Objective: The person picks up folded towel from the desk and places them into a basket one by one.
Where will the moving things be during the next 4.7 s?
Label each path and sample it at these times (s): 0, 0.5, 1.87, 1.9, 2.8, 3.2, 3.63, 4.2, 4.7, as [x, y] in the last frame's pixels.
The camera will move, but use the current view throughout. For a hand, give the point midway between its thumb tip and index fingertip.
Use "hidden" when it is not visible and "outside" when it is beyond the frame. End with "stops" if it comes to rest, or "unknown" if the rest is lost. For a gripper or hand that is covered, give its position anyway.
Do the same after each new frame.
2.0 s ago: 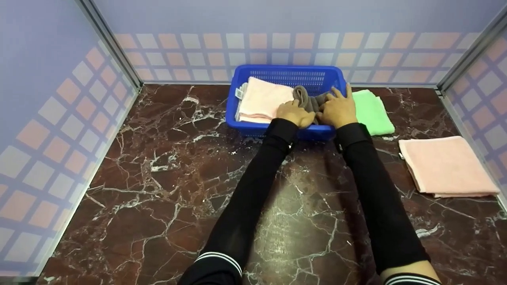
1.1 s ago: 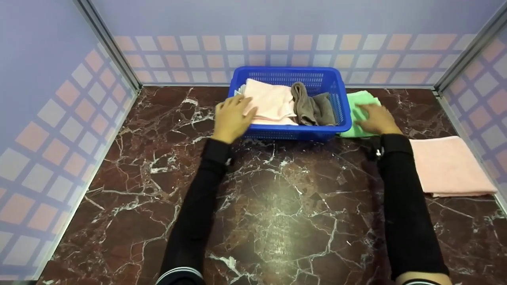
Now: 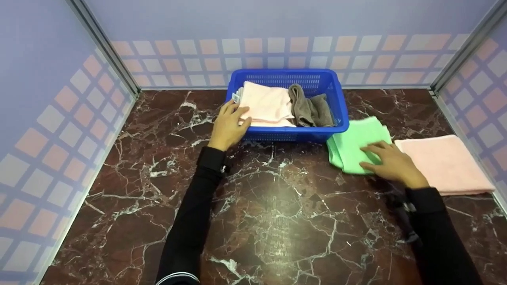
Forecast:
green folded towel: [360, 146] [366, 173] [298, 177] [298, 177] [302, 177] [303, 177] [306, 172] [312, 156] [318, 112]
left hand: [247, 110] [247, 110] [246, 109] [246, 109] [289, 172] [286, 173] [289, 169] [291, 154] [299, 117]
right hand: [357, 152] [368, 168] [301, 166] [301, 166] [309, 163] [305, 164] [311, 168] [320, 155] [326, 107]

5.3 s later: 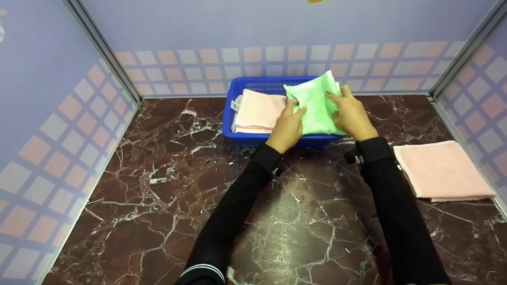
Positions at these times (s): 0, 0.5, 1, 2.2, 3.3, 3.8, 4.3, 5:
green folded towel: [315, 106] [307, 111] [306, 110] [311, 111] stops
pink folded towel: [443, 171] [443, 171] [443, 171] [437, 171] [351, 178] [319, 181] [309, 181] [309, 180]
left hand: [300, 110] [299, 117] [304, 115] [248, 114] stops
right hand: [328, 101] [315, 114] [314, 116] [446, 154] [354, 163] [327, 166] [319, 169] [310, 170]

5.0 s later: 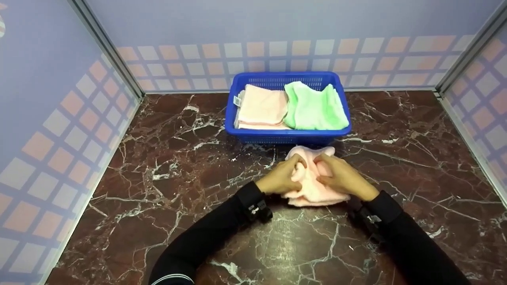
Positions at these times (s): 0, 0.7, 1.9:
pink folded towel: [312, 177] [319, 151] [308, 108]
left hand: [299, 174] [302, 153] [289, 104]
right hand: [313, 167] [320, 145] [318, 105]

